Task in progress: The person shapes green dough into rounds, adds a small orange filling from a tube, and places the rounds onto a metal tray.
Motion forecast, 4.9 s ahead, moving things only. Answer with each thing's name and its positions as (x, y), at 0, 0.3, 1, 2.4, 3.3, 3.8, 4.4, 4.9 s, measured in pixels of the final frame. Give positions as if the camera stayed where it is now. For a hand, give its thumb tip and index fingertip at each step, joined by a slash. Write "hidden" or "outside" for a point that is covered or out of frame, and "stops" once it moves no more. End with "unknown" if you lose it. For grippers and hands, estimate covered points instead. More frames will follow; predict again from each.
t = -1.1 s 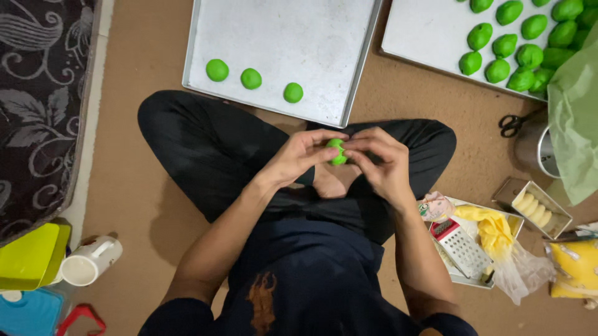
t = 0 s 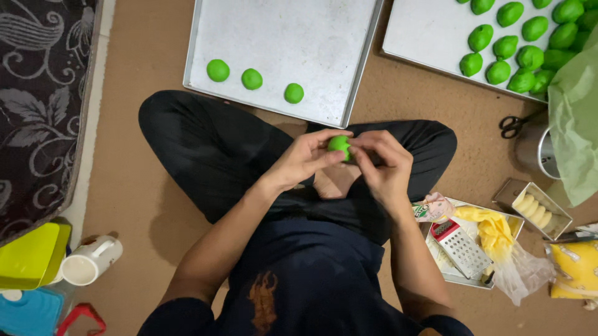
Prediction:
green dough ball: (339, 147) (335, 141) (330, 132) (330, 144) (322, 104) (325, 103) stops
green dough piece: (480, 37) (480, 37) (480, 37) (480, 37) (480, 37) (480, 37) (482, 33) (399, 67)
left hand: (344, 155)/(350, 133) (344, 150)/(348, 129) (334, 134)/(330, 117) (332, 144)/(332, 127) (299, 103)/(302, 86) (338, 125)/(339, 99) (315, 111)/(315, 96) (370, 54)/(379, 52)
right hand: (348, 148)/(349, 141) (342, 155)/(344, 143) (336, 145)/(342, 128) (334, 139)/(336, 130) (329, 104)/(336, 91) (373, 125)/(387, 91) (481, 27)/(484, 38) (404, 74)/(416, 51)

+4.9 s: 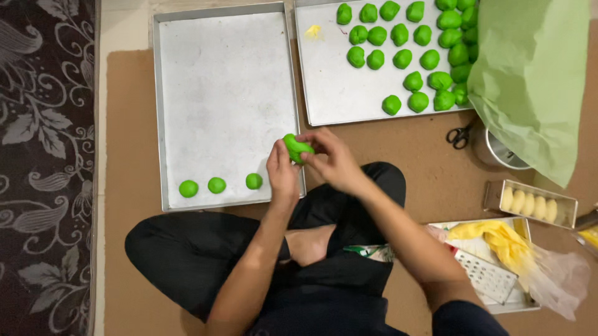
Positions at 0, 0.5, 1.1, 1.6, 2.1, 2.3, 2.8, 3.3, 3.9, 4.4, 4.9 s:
green dough piece: (297, 147) (270, 191) (266, 208) (277, 220) (277, 213) (279, 208) (282, 208) (283, 204) (292, 212) (294, 213) (301, 218)
printed plastic piping bag of filling: (376, 252) (376, 252) (376, 252) (376, 252) (376, 252) (376, 252) (396, 256) (376, 217) (361, 227) (351, 220) (343, 215)
left hand: (279, 143)/(289, 137) (244, 177)/(266, 177) (236, 182)/(265, 198) (254, 181)/(278, 190) (300, 218)/(288, 194) (300, 211)/(284, 188) (299, 209)/(287, 189) (300, 208)/(289, 187) (308, 218)/(301, 193) (315, 222)/(307, 196) (316, 226)/(309, 198)
right hand: (303, 151)/(303, 132) (280, 196)/(288, 177) (272, 215)/(275, 199) (289, 215)/(287, 212) (275, 231)/(277, 218) (284, 247)/(281, 220) (394, 257)/(404, 235) (371, 225)/(377, 221) (344, 238)/(345, 223) (336, 222)/(335, 213) (327, 216)/(328, 207)

